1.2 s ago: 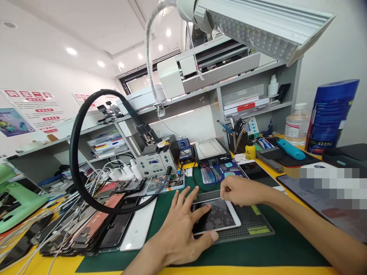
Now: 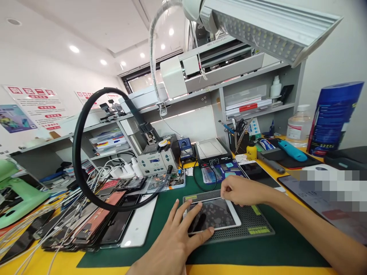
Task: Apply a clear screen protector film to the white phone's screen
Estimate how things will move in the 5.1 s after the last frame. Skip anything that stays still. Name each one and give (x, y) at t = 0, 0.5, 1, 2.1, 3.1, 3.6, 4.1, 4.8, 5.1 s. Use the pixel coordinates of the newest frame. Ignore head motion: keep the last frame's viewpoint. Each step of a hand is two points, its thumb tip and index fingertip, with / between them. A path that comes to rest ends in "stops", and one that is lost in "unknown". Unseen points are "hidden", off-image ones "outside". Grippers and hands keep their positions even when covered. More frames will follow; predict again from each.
left hand: outside/(215, 223) outside/(225, 229) outside/(236, 228) (198, 256)/(202, 226) (218, 235)/(208, 203) (198, 211)/(203, 202) (202, 201)/(210, 202) (197, 204)/(200, 204) (188, 203)/(189, 205)
right hand: (227, 200)/(228, 203) (227, 199)/(226, 202) (225, 199)/(226, 201) (225, 198)/(226, 201) (227, 198)/(226, 201) (225, 199)/(228, 201) (224, 200)/(224, 201) (219, 197)/(222, 198) (219, 197)/(223, 198)

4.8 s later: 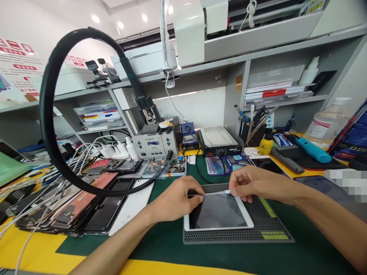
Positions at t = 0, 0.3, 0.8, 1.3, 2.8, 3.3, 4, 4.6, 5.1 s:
left hand: (203, 198)/(206, 199) (192, 196)/(193, 199) (189, 198)/(188, 202) (189, 197)/(187, 203) (190, 198)/(187, 202) (191, 196)/(188, 203) (189, 192)/(187, 199) (187, 184)/(184, 194) (184, 185)/(184, 193)
right hand: (231, 194)/(233, 195) (230, 194)/(234, 195) (229, 195)/(236, 197) (234, 197)/(237, 198) (233, 198)/(237, 200) (233, 199)/(234, 198) (232, 190)/(235, 190) (249, 140)/(263, 156) (309, 143)/(312, 139)

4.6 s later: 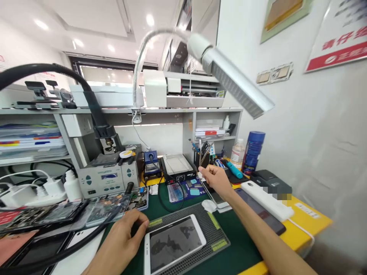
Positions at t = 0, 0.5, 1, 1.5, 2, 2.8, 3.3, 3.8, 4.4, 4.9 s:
black squeegee with gray felt edge: (233, 178) (233, 178) (232, 175) (231, 171) (190, 247) (185, 230) (198, 239) (189, 225) (184, 225) (188, 228)
left hand: (150, 217)/(146, 230) (146, 220)/(146, 231) (146, 222)/(148, 230) (145, 229)/(150, 230) outside/(154, 225) outside/(152, 226) outside/(152, 226) outside/(152, 225) outside/(152, 226) outside/(153, 226)
right hand: (198, 168)/(207, 179) (230, 166)/(231, 163) (224, 178)/(222, 171) (225, 176)/(226, 171) (202, 262)/(181, 247) (207, 234)/(186, 226) (222, 244)/(194, 236) (206, 223)/(188, 222) (192, 217)/(179, 223) (195, 222)/(182, 229)

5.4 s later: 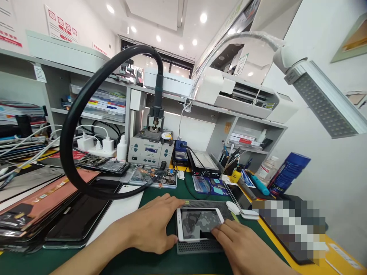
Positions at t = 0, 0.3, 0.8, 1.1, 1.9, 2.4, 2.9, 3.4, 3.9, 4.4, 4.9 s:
black squeegee with gray felt edge: (214, 233) (205, 224) (210, 229) (207, 224) (213, 215) (202, 211) (197, 216) (193, 228) (189, 218) (190, 226) (207, 214)
right hand: (230, 249)/(211, 238) (226, 231)/(210, 226) (232, 237)/(214, 231) (227, 228)/(208, 221) (222, 213)/(207, 214) (210, 205)/(195, 210) (208, 216)/(193, 217) (208, 230)/(201, 231) (203, 224)/(195, 223) (206, 233)/(194, 229) (208, 213)/(210, 218)

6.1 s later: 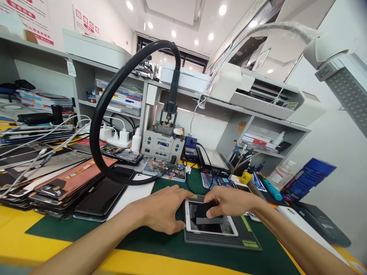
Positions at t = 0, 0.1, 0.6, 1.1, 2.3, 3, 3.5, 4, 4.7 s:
black squeegee with gray felt edge: (209, 214) (209, 217) (214, 217) (210, 214) (208, 212) (201, 222) (197, 220) (240, 206) (227, 206)
right hand: (208, 216)/(217, 216) (210, 221)/(216, 220) (213, 219)/(222, 218) (206, 209)/(220, 210) (202, 210)/(214, 210) (194, 211)/(202, 223) (192, 210)/(197, 225) (232, 203)/(238, 204) (226, 208)/(214, 203)

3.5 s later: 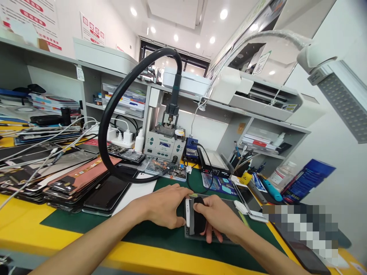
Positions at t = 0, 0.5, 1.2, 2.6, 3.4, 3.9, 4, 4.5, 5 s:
black squeegee with gray felt edge: (197, 216) (239, 204) (226, 204) (236, 213) (225, 214) (219, 215) (229, 207) (219, 211) (218, 210)
right hand: (193, 207)/(197, 221) (231, 201)/(238, 202) (226, 206)/(214, 201) (228, 205)/(225, 202) unknown

